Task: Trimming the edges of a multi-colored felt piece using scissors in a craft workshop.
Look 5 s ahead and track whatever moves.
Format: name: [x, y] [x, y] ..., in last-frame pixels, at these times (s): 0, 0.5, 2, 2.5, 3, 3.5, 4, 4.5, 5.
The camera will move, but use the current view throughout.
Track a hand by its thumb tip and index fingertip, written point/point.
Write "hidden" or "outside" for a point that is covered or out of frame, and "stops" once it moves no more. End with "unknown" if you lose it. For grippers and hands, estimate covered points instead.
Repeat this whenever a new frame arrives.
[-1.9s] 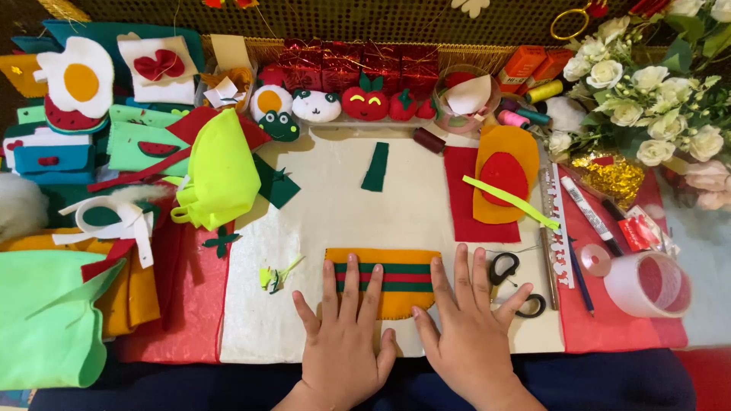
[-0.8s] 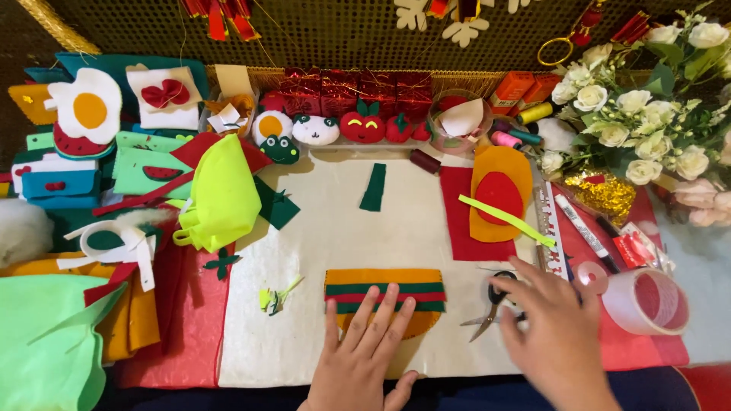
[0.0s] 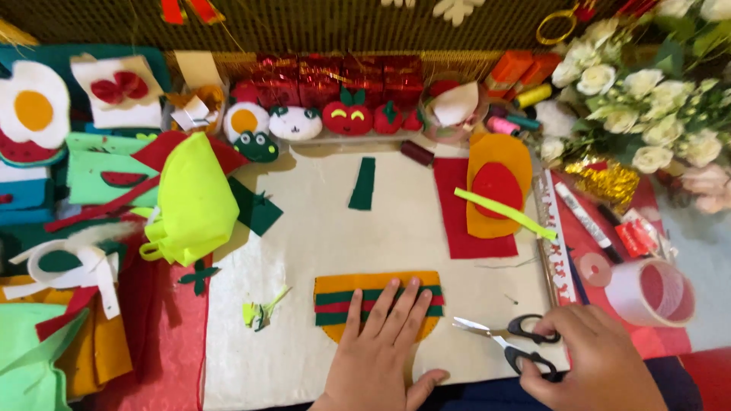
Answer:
small black-handled scissors: [511, 339] [468, 346] [461, 329] [484, 317] [482, 273] [578, 281] [475, 358] [446, 319] [481, 272]
left hand: [451, 373]/[429, 294] [447, 366]/[429, 286] [445, 363]/[429, 286] [445, 362]/[429, 286] [445, 362]/[429, 286] [444, 362]/[428, 289] [366, 337]/[333, 268] [380, 377]/[329, 304] [382, 372]/[329, 297]
right hand: [522, 366]/[535, 337] [474, 361]/[461, 400] [453, 340]/[461, 387] [479, 329]/[478, 369] [447, 294]/[484, 267] [539, 297]/[567, 271] [439, 377]/[415, 380] [439, 355]/[439, 326] [485, 297]/[497, 265]

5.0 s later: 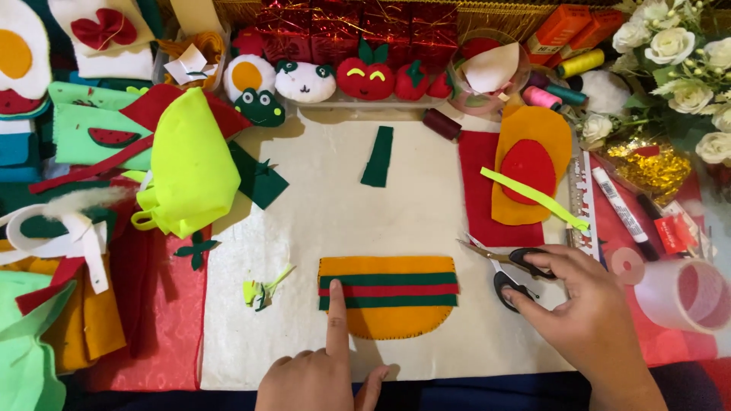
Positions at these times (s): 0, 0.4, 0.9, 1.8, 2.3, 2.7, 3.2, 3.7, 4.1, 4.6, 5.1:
left hand: [389, 363]/[336, 281] [410, 356]/[359, 276] [437, 378]/[388, 282] [344, 303]/[359, 286] [345, 305]/[345, 307] [349, 303]/[343, 307] [336, 308]/[335, 310] [321, 304]/[313, 312] [325, 297]/[323, 298] [325, 289]/[317, 295] [320, 290]/[321, 290]
right hand: [507, 292]/[523, 259] [514, 296]/[524, 257] [429, 353]/[412, 282] [444, 309]/[435, 281] [436, 309]/[434, 308] [437, 305]/[441, 310] [443, 310]/[444, 309] [458, 303]/[459, 309] [451, 295]/[452, 293] stops

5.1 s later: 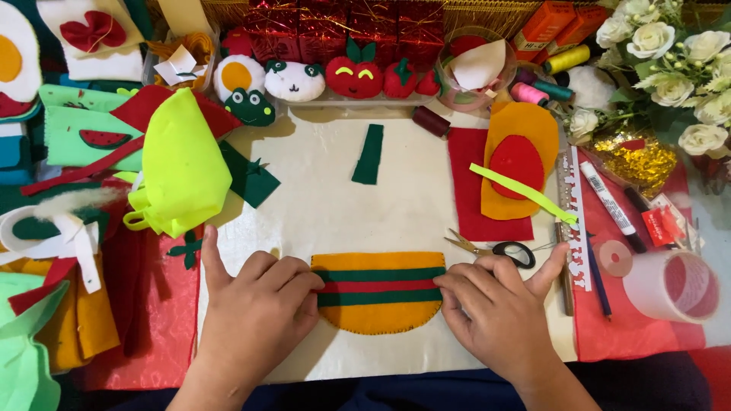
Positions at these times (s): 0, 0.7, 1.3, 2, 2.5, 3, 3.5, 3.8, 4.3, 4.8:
left hand: [311, 286]/[312, 285] [309, 283]/[305, 290] [311, 285]/[305, 292] [315, 287]/[321, 287] [319, 290]/[323, 292] [311, 304]/[328, 290] [318, 307]/[328, 293] [317, 308]/[328, 293] [322, 300]/[327, 296] [324, 297]/[326, 297]

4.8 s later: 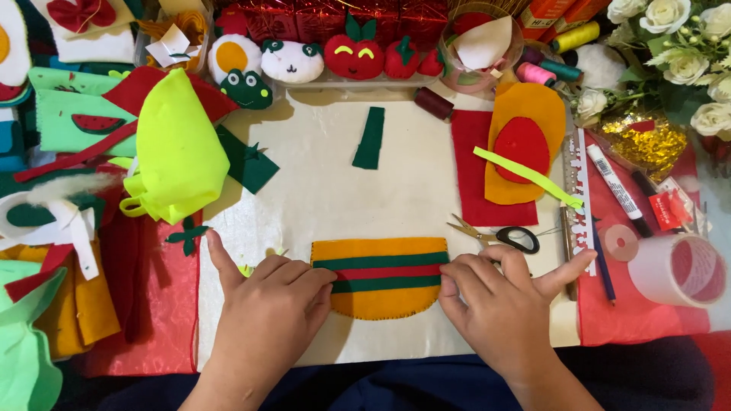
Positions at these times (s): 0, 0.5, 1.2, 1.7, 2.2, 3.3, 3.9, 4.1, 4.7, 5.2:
left hand: [324, 284]/[326, 284] [323, 286]/[325, 283] [307, 290]/[323, 279] [316, 270]/[315, 264] [309, 260]/[305, 273] [310, 270]/[305, 276] [394, 336]/[378, 263] [396, 337]/[380, 263] [384, 336]/[349, 253] [398, 336]/[382, 261]
right hand: [447, 268]/[448, 277] [452, 274]/[480, 269] [450, 281]/[434, 275] [444, 269]/[439, 256] [443, 270]/[441, 256] [456, 267]/[465, 247] [393, 338]/[398, 265] [391, 337]/[396, 262] [482, 304]/[498, 219] [428, 333]/[425, 253]

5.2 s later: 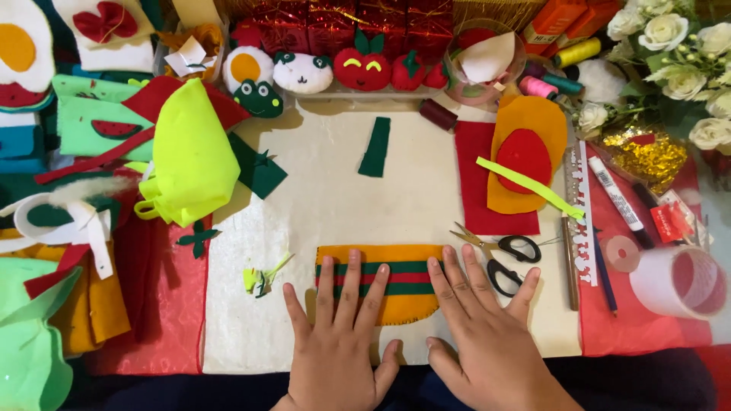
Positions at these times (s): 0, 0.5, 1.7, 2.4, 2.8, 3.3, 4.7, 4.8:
orange felt piece with green and red stripes: [384, 283] [384, 283] [384, 283] [384, 283] [384, 283] [384, 283] [391, 354] [388, 352]
left hand: [401, 340]/[387, 265] [405, 339]/[392, 260] [401, 341]/[384, 272] [400, 353]/[384, 284] [402, 350]/[381, 278] [349, 284]/[351, 226] [380, 360]/[390, 312] [386, 357]/[403, 323]
right hand: [431, 338]/[430, 258] [443, 334]/[445, 244] [396, 353]/[392, 282] [397, 360]/[394, 291] [538, 298]/[542, 285] [569, 305]/[577, 315] outside outside

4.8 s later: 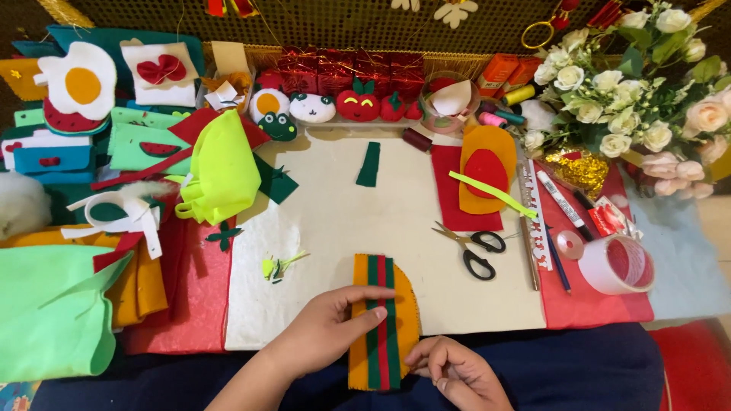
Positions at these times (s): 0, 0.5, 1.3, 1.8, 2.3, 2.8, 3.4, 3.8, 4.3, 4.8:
left hand: [383, 310]/[396, 289] [387, 320]/[396, 299] [387, 318]/[393, 294] [387, 318]/[392, 293] [386, 317]/[392, 293] [385, 317]/[392, 291] [384, 317]/[392, 292] [389, 320]/[397, 295] [394, 322]/[397, 296] [396, 328]/[402, 301]
right hand: [440, 373]/[438, 382] [441, 355]/[437, 363] [411, 313]/[403, 307] [404, 321]/[401, 309] [402, 312]/[397, 306] [400, 314]/[396, 309] [394, 319]/[392, 312] [405, 316]/[396, 310] [406, 316]/[400, 310] [403, 321]/[400, 318]

